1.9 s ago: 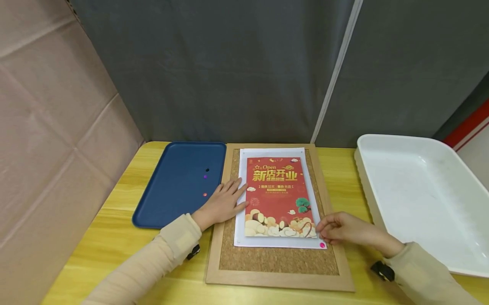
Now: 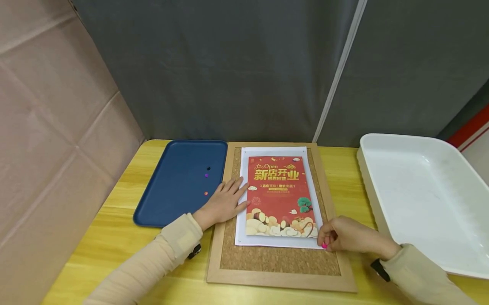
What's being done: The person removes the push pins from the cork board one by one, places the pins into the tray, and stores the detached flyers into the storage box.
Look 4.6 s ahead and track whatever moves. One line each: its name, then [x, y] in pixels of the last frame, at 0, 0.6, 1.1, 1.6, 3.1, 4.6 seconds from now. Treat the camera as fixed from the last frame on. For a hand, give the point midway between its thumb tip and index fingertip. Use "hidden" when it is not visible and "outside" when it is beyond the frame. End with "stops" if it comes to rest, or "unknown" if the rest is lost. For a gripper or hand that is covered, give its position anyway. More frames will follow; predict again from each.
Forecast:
pink push pin: [325, 246] [323, 245] [322, 232] [311, 215] [241, 198] [200, 205]
right hand: [325, 253] [324, 253] [322, 239] [311, 218] [243, 198] [197, 207]

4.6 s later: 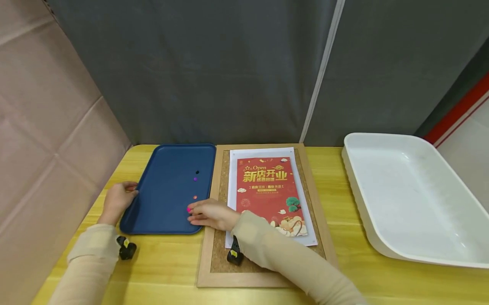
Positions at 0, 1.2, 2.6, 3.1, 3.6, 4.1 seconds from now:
left hand: [134, 190] [134, 189] [134, 189] [143, 177] [190, 172] [222, 189]
right hand: [187, 211] [184, 211] [268, 176] [295, 180] [311, 184] [321, 191]

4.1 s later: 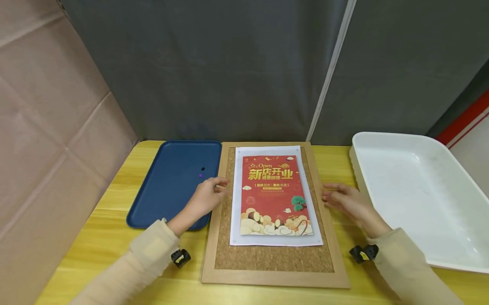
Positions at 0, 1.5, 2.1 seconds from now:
left hand: [228, 186] [235, 193] [234, 191]
right hand: [327, 191] [311, 204] [313, 205]

